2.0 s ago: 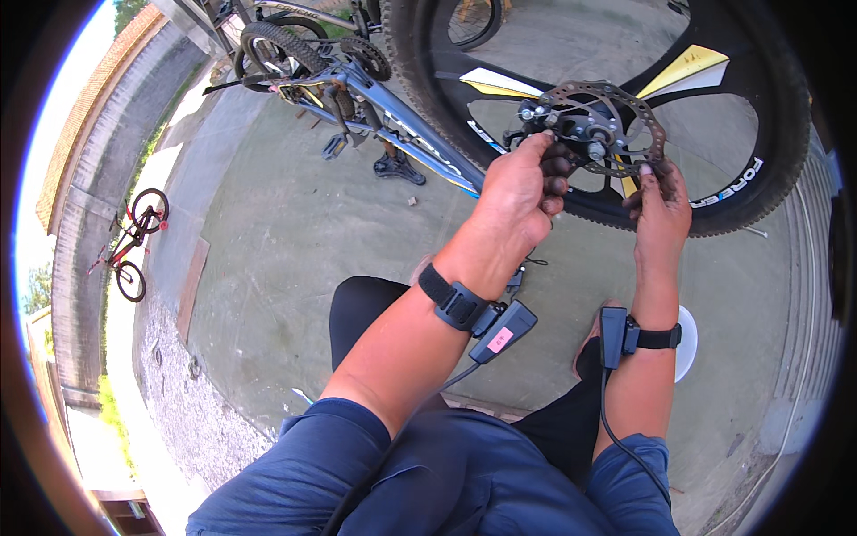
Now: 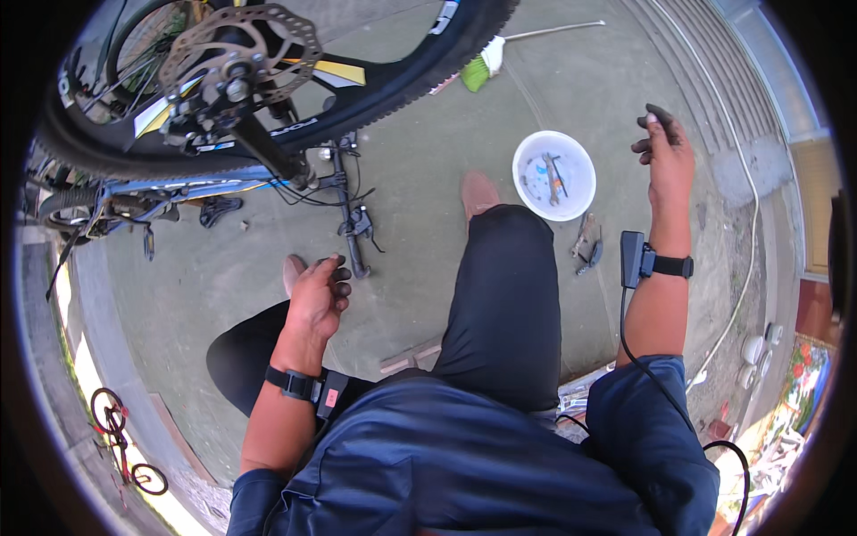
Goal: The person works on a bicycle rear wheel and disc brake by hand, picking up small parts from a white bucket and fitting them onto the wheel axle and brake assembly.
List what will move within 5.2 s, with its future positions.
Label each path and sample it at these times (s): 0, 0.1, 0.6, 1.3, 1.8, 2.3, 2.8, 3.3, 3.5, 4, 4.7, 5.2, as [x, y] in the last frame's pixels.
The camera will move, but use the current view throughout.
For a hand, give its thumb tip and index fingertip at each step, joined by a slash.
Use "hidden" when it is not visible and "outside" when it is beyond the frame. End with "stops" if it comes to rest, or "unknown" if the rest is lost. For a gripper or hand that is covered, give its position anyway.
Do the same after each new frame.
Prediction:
black L-shaped hex key: [558, 178] [558, 178] [558, 178] [551, 180] [557, 150] [292, 158] [272, 97] [250, 95] [228, 98] [216, 103] [288, 123] [257, 147]
left hand: [329, 259]/[336, 263] [338, 264]/[345, 270] [359, 269]/[363, 276] [397, 263]/[398, 271] [399, 241]/[404, 252] [252, 174]/[280, 162] [227, 129]/[253, 120] [219, 126]/[245, 124] [214, 126]/[243, 124] [211, 126]/[238, 125] [225, 136]/[249, 127] [210, 168]/[223, 164]
right hand: [644, 122]/[641, 113] [617, 191]/[616, 187] [560, 216]/[565, 212] [553, 206]/[558, 204] [584, 165]/[584, 166] [330, 118]/[327, 109] [291, 47]/[316, 36] [221, 55]/[250, 40] [168, 86]/[185, 65] [142, 103]/[157, 83] [348, 122]/[353, 110] [270, 173]/[277, 171]

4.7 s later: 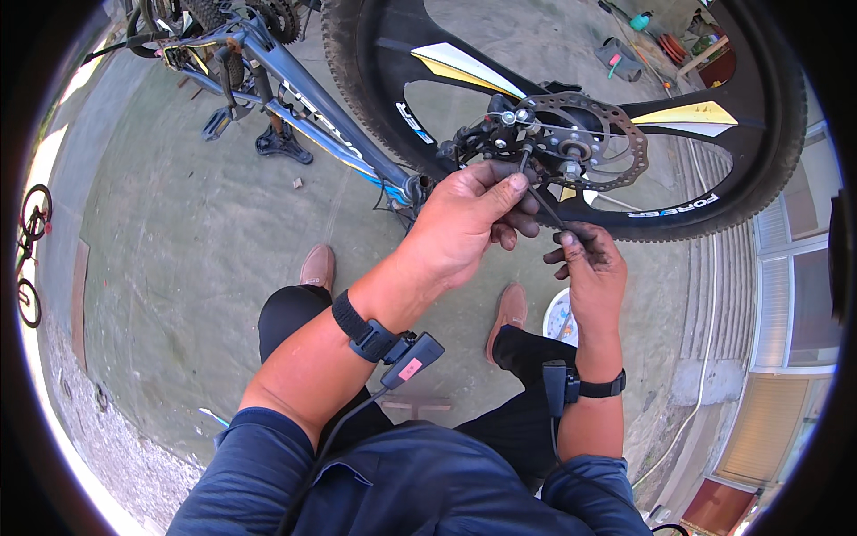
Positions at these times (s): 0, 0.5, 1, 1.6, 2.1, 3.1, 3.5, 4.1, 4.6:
black L-shaped hex key: [544, 205] [492, 187] [473, 160] [506, 128] [590, 182] [592, 193] [593, 189] stops
left hand: [519, 174]/[527, 183] [451, 164]/[453, 168] [393, 133]/[414, 147] [480, 115]/[483, 84] [468, 159]/[473, 144] [490, 191]/[489, 187] [517, 226]/[514, 222] [525, 236]/[523, 233] [525, 236]/[522, 233]
right hand: [565, 237]/[566, 227] [464, 206]/[460, 205] [442, 146]/[417, 162] [535, 143]/[544, 115] [633, 183]/[629, 178] [642, 210]/[634, 195] [652, 208]/[639, 190] [656, 203]/[641, 188] [659, 214]/[645, 196]

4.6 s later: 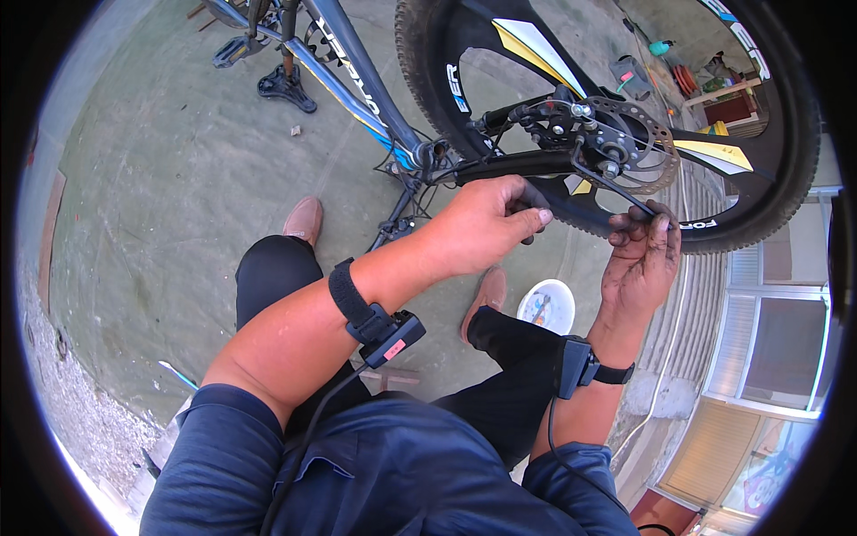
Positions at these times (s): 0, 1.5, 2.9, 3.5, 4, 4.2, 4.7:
black L-shaped hex key: [615, 188] [483, 210] hidden hidden hidden hidden hidden
left hand: [546, 218]/[540, 215] [479, 145]/[488, 156] [507, 126]/[508, 128] [511, 126]/[503, 112] [516, 124]/[511, 105] [517, 122]/[512, 103] [512, 118]/[507, 103]
right hand: [668, 224]/[656, 206] [605, 135]/[605, 96] [598, 129]/[604, 96] [613, 138]/[623, 94] [622, 204]/[626, 200] [567, 191]/[570, 181] [536, 175]/[545, 154]

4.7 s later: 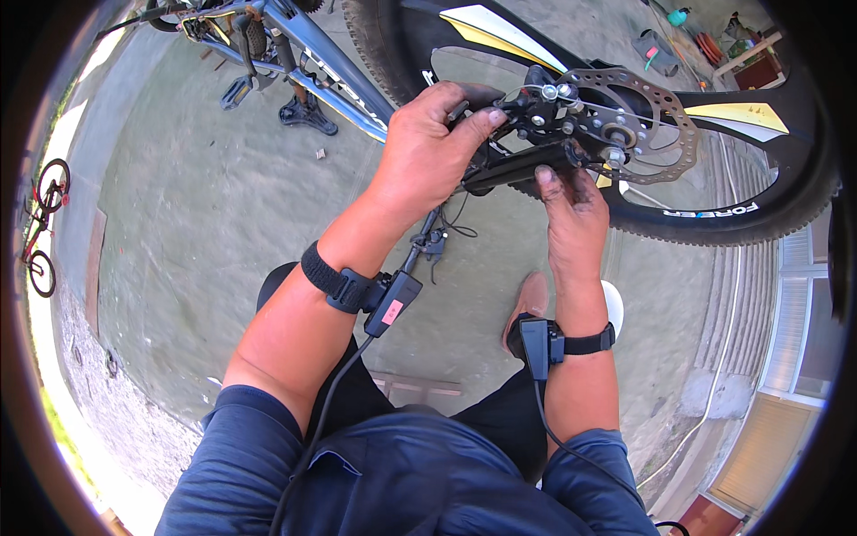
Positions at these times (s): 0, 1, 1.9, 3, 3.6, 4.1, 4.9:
black L-shaped hex key: hidden hidden hidden [446, 162] [433, 147] [453, 146] [506, 159]
left hand: [497, 114]/[491, 99] [498, 108]/[489, 102] [503, 103]/[498, 99] [458, 170]/[457, 164] [452, 166]/[450, 174] [461, 167]/[447, 163] [498, 176]/[496, 168]
right hand: [540, 172]/[551, 147] [553, 164]/[554, 153] [577, 149]/[597, 111] [566, 154]/[588, 103] [572, 157]/[594, 106] [575, 155]/[596, 104] [580, 157]/[600, 103]

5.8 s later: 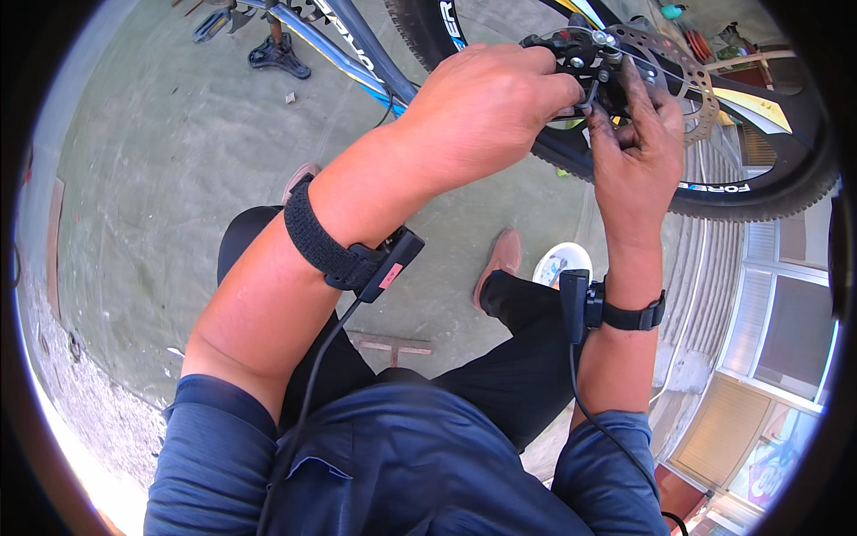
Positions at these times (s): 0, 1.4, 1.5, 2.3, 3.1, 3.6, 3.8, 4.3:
black L-shaped hex key: [584, 105] [589, 94] [590, 94] [590, 92] [560, 110] [544, 104] [537, 87] [533, 64]
left hand: [546, 107]/[560, 93] [579, 130]/[566, 118] [579, 130]/[566, 119] [574, 117]/[557, 106] [544, 134]/[514, 131] [506, 96]/[502, 109] [475, 62]/[479, 68] [469, 20]/[478, 28]
right hand: [597, 112]/[623, 63] [608, 115]/[617, 66] [609, 115]/[617, 66] [632, 125]/[620, 69] [605, 120]/[617, 69] [587, 114]/[619, 65] [584, 110]/[620, 68] [582, 108]/[617, 66]

